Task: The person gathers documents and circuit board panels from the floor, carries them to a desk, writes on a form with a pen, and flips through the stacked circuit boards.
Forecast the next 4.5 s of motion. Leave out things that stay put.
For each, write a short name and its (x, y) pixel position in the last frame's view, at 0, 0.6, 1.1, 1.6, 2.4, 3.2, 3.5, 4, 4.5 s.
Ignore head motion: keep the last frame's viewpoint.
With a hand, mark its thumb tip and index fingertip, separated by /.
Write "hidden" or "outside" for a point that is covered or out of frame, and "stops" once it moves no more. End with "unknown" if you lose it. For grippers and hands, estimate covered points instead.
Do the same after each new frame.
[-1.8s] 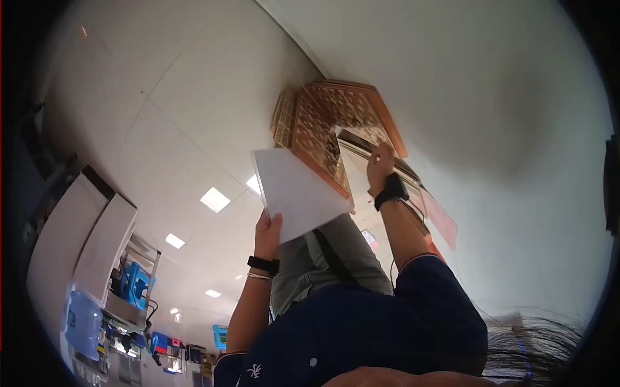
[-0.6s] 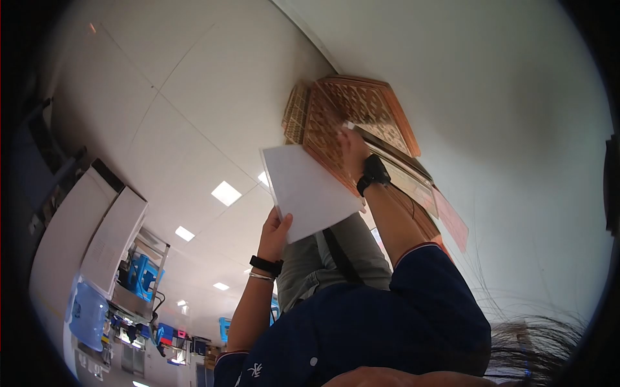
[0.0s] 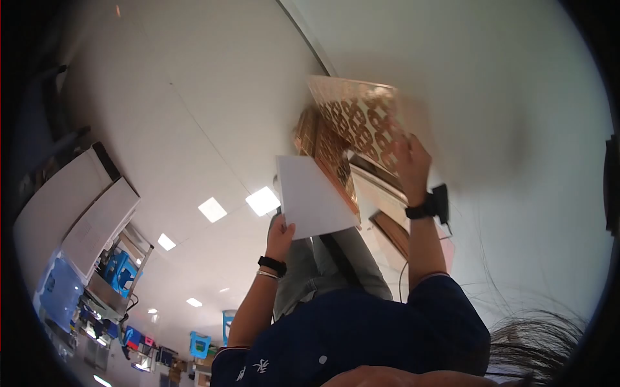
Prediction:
circuit board panel with copper rings: (360, 121) (249, 118) (208, 168) (207, 173) (255, 126) (343, 144) (335, 141) hidden hidden
blank-backed white sheet: (312, 198) (315, 200) (315, 200) (315, 200) (315, 200) (315, 200) (315, 200) (357, 166) (369, 153)
stack of copper circuit panels: (326, 155) (326, 155) (326, 155) (326, 155) (326, 155) (326, 155) (326, 155) (379, 133) (356, 150)
left hand: (294, 224)/(293, 214) (279, 223)/(270, 207) (176, 257)/(172, 234) (182, 250)/(172, 237) (187, 240)/(179, 223) (233, 226)/(234, 213) (236, 222)/(238, 210) (232, 215)/(234, 202) (255, 229)/(257, 214)
right hand: (401, 139)/(402, 139) (421, 137)/(408, 126) (407, 123)/(397, 121) (404, 123)/(391, 120) (430, 134)/(418, 132) (362, 164)/(364, 155) (351, 167)/(352, 160) (389, 183)/(399, 171) (378, 225)/(387, 216)

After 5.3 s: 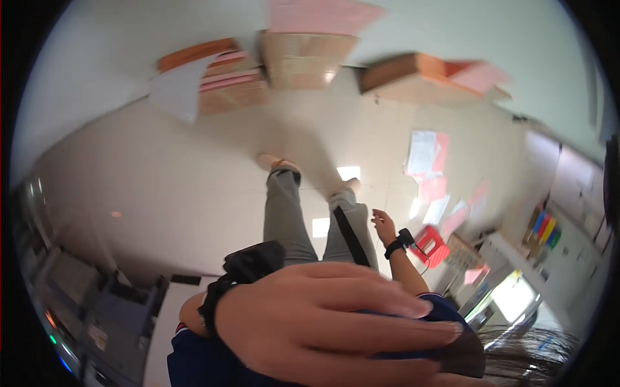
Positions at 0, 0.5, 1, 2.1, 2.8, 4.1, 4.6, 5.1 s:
left hand: (394, 376)/(427, 368) (440, 232)/(445, 229) (386, 184)/(383, 184) (459, 231)/(456, 231) (502, 186)/(499, 185) (538, 206)/(538, 206) (495, 211)/(493, 213) (493, 199)/(492, 201)
right hand: (375, 216)/(373, 210) (511, 245)/(515, 235) (541, 293)/(546, 293) (447, 264)/(447, 260) (459, 246)/(457, 242) (490, 219)/(486, 218) (475, 206)/(472, 208) (470, 207)/(467, 211)

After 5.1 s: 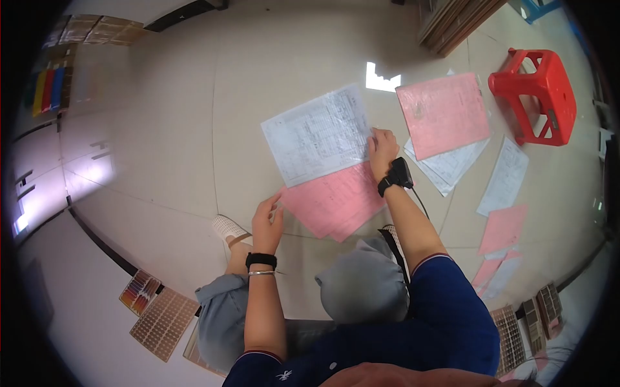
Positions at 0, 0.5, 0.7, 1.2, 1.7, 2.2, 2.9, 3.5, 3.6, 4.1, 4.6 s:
white form in plastic sleeve: (318, 134) (323, 214) (324, 215) (324, 227) (338, 216) (330, 234) (339, 220) (337, 235) (343, 231) (319, 235) (366, 220)
pink form in plastic sleeve: (329, 196) (329, 196) (339, 164) (313, 206) (312, 187) (327, 225) hidden hidden hidden hidden hidden
pink form in plastic sleeve: hidden hidden hidden (363, 176) (362, 163) (339, 207) (340, 189) hidden hidden hidden hidden
white form in plastic sleeve: hidden hidden hidden hidden hidden (368, 172) (337, 173) (357, 215) (366, 207) hidden hidden
pink form in plastic sleeve: hidden hidden hidden hidden hidden hidden (381, 160) (359, 175) (365, 169) (355, 226) (390, 214)
left hand: (281, 208)/(279, 194) (289, 211)/(286, 203) (296, 217)/(294, 213) (295, 212)/(295, 209) (314, 226)/(309, 200) (310, 219)/(313, 214) (311, 223)/(314, 209) (313, 227)/(318, 221) (318, 223)/(325, 209) (308, 219)/(308, 203) (368, 210)/(373, 202)
right hand: (368, 143)/(377, 127) (370, 195)/(363, 191) (378, 176)/(385, 163) (364, 224)/(356, 217) (380, 179)/(394, 156) (368, 206)/(366, 199) (379, 188)/(380, 176) (393, 179)/(403, 162) (401, 181)/(414, 162) (382, 227)/(374, 225) (469, 241)/(474, 239)

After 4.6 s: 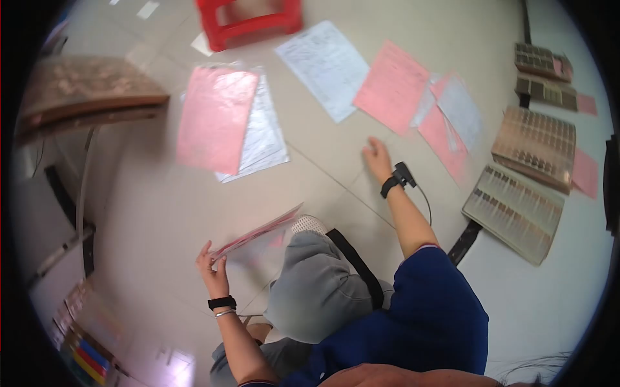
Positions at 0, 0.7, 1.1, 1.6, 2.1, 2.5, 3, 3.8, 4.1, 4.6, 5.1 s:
white form in plastic sleeve: (260, 248) (306, 171) (312, 167) (329, 170) (324, 173) (308, 132) hidden hidden hidden hidden hidden
pink form in plastic sleeve: (260, 230) (294, 136) (306, 117) (336, 119) (333, 118) hidden hidden hidden hidden (320, 157) (307, 148)
pink form in plastic sleeve: (444, 145) (459, 140) (429, 187) (430, 194) (436, 187) (410, 181) (338, 177) (325, 166) (329, 166) hidden hidden
white form with printed table: hidden hidden (398, 191) (402, 199) (429, 186) (429, 186) (429, 186) (400, 179) (403, 181) (413, 202) (420, 232)
left hand: (225, 259)/(219, 254) (274, 182)/(271, 179) (286, 169)/(282, 169) (308, 163)/(301, 164) (302, 165)/(296, 168) (292, 164)/(293, 161) (276, 164)/(272, 157) (277, 180)/(276, 172) (266, 177)/(266, 167) (294, 161)/(286, 146) (255, 192)/(249, 183)
right hand: (363, 149)/(370, 139) (435, 145)/(435, 133) (405, 218)/(401, 207) (399, 225)/(397, 211) (403, 213)/(400, 211) (375, 218)/(371, 219) (335, 206)/(332, 208) (402, 205)/(418, 209) (403, 210)/(419, 219) (425, 228)/(425, 227) (436, 252)/(441, 251)

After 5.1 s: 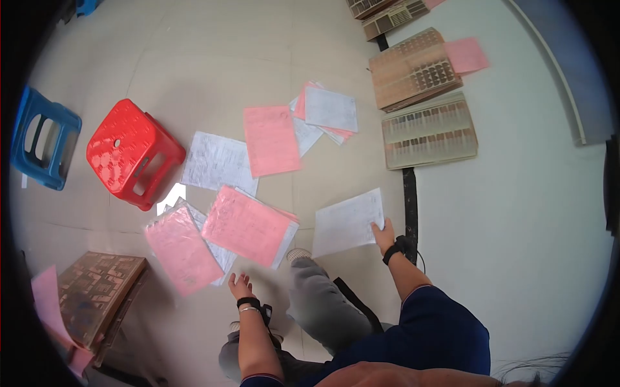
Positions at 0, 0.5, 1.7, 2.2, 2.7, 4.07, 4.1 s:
white form with printed table: (349, 223) (413, 292) (488, 197) (464, 81) (436, 35) outside outside
left hand: (240, 276)/(233, 273) (240, 353)/(234, 345) (343, 233)/(340, 226) outside outside outside outside
right hand: (373, 223)/(377, 219) (440, 306)/(446, 299) (499, 210)/(497, 211) (484, 99)/(483, 102) (451, 37)/(449, 40) outside outside

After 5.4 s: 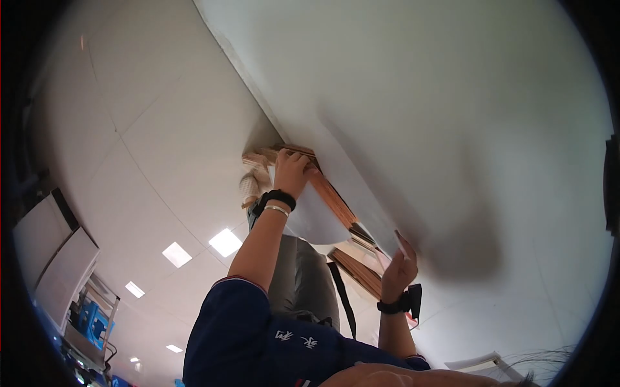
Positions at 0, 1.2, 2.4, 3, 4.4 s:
left hand: (313, 170)/(309, 163) (235, 254)/(237, 250) (216, 315)/(217, 310) (286, 345)/(285, 341) (392, 315)/(398, 313)
right hand: (400, 253)/(399, 239) (317, 316)/(314, 309) (257, 370)/(257, 364) (247, 371)/(249, 366) (297, 382)/(294, 378)

